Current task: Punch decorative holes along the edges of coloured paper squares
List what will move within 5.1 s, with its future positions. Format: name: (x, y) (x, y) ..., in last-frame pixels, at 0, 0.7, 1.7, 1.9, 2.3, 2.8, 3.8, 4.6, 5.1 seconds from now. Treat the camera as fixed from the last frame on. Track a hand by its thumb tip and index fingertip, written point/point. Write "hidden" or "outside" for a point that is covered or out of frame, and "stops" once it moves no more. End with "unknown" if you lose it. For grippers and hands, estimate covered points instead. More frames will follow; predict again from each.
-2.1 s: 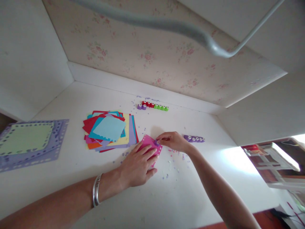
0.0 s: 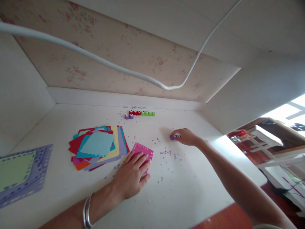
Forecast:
pink paper square: (142, 155) (142, 155) (144, 149) (146, 146) (142, 152) (141, 145) stops
purple craft punch: (131, 116) (131, 116) (162, 144) (161, 143) (158, 145) (156, 147) (154, 149) stops
left hand: (150, 176)/(152, 162) (146, 173)/(151, 163) (140, 158)/(142, 156) (142, 156)/(143, 155) (137, 148)/(134, 139) (136, 145)/(134, 144) (136, 146)/(135, 145) stops
right hand: (176, 138)/(171, 136) (137, 118)/(133, 117) (165, 141)/(161, 142) (165, 140)/(162, 140) (162, 143)/(159, 141) (157, 148)/(156, 142) (155, 152)/(154, 145) (155, 152)/(154, 145) (152, 152)/(151, 147)

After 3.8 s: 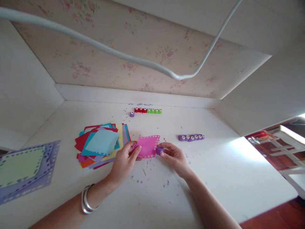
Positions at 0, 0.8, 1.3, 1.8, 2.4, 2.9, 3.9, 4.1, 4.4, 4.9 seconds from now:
pink paper square: (148, 146) (148, 147) (148, 146) (147, 151) stops
purple craft punch: (160, 151) (159, 151) (158, 151) (157, 153) (156, 154) (156, 153) (156, 153) (157, 154) (157, 153) (165, 145)
left hand: (141, 147)/(140, 145) (141, 148)/(140, 145) (142, 148)/(142, 145) (145, 158)/(144, 151) (151, 174)/(154, 162) stops
right hand: (161, 154)/(161, 146) (161, 155)/(160, 146) (158, 154)/(157, 148) (162, 147)/(159, 146) (158, 151)/(157, 152) (157, 151)/(156, 151) (156, 150)/(155, 153) (157, 150)/(155, 153) (159, 150)/(157, 152) (165, 145)/(164, 142)

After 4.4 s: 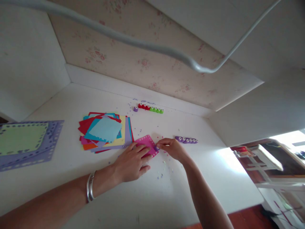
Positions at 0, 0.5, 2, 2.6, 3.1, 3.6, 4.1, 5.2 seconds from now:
pink paper square: (146, 146) (147, 145) (147, 145) (147, 145) (156, 145) (154, 122) (154, 122) (158, 135)
purple craft punch: (157, 148) (164, 142) hidden hidden (176, 139) stops
purple craft punch: (136, 109) (136, 109) (136, 109) (142, 118) (170, 145) (165, 145) stops
left hand: (150, 167)/(153, 157) (150, 166)/(153, 156) (149, 163)/(153, 156) (145, 160)/(147, 157) (147, 155)/(152, 151) (145, 141)/(146, 139) (154, 127)/(152, 118) (155, 134)/(153, 135)
right hand: (159, 145)/(157, 146) (164, 141)/(163, 139) (148, 115)/(143, 111) (143, 119)/(142, 117) (172, 147)/(171, 143) (169, 148)/(166, 143) (166, 146)/(165, 142) (166, 147)/(166, 141)

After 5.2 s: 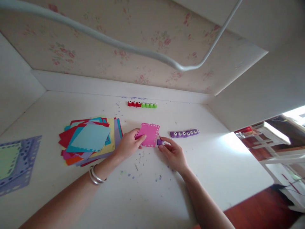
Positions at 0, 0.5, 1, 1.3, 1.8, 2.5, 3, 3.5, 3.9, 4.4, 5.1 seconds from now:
purple craft punch: (160, 142) (160, 142) (158, 143) (158, 144) (156, 144) (155, 146) (153, 146) (153, 146) (154, 146) (155, 147) (166, 142)
left hand: (146, 135)/(145, 136) (147, 136)/(146, 137) (147, 136)/(146, 137) (147, 136)/(146, 137) (146, 136)/(146, 134) (147, 144)/(148, 133) (149, 153)/(152, 144) (148, 151)/(152, 144) (148, 152)/(152, 144) stops
right hand: (161, 146)/(161, 139) (160, 145)/(160, 139) (159, 146)/(159, 140) (158, 146)/(157, 141) (157, 147)/(157, 142) (158, 143)/(155, 142) (156, 143)/(154, 144) (155, 143)/(154, 144) (154, 143)/(153, 145) (156, 145)/(157, 147) (168, 144)/(164, 140)

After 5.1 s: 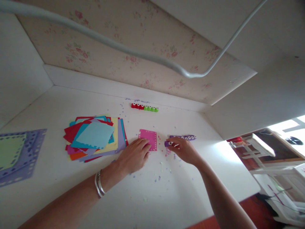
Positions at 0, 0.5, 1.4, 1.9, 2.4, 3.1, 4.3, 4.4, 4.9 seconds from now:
pink paper square: (148, 140) (148, 140) (149, 141) (150, 145) (150, 145) (151, 145) (152, 146) (153, 143) (151, 148)
purple craft punch: (167, 144) (170, 136) (171, 138) stops
left hand: (150, 152)/(152, 147) (149, 152)/(152, 148) (145, 143)/(146, 133) (147, 148)/(149, 139) (146, 149)/(149, 139) (149, 142)/(147, 139) (149, 141)/(148, 138) (150, 142)/(149, 136) (148, 139)/(147, 135)
right hand: (169, 146)/(165, 142) (173, 136)/(167, 135) (168, 138)/(164, 133) (152, 151)/(151, 139) (153, 149)/(152, 138) (157, 144)/(154, 146) (156, 146)/(155, 143) (158, 145)/(157, 138) (159, 153)/(161, 131)

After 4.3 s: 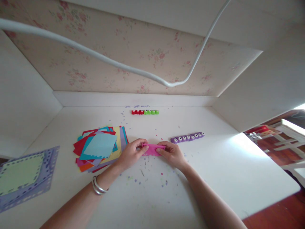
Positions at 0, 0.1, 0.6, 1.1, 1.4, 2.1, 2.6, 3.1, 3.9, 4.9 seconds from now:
pink paper square: (153, 150) (154, 147) (152, 153) (152, 146) (151, 144) (152, 146) (154, 145) (153, 145) (152, 145) (153, 150)
right hand: (157, 149)/(156, 147) (159, 149)/(158, 141) (160, 157)/(160, 134) (163, 143)/(165, 134) (158, 150)/(158, 136) (157, 150)/(155, 139) (158, 148)/(156, 142) (158, 149)/(156, 141) (160, 146)/(158, 143) (159, 146)/(157, 144)

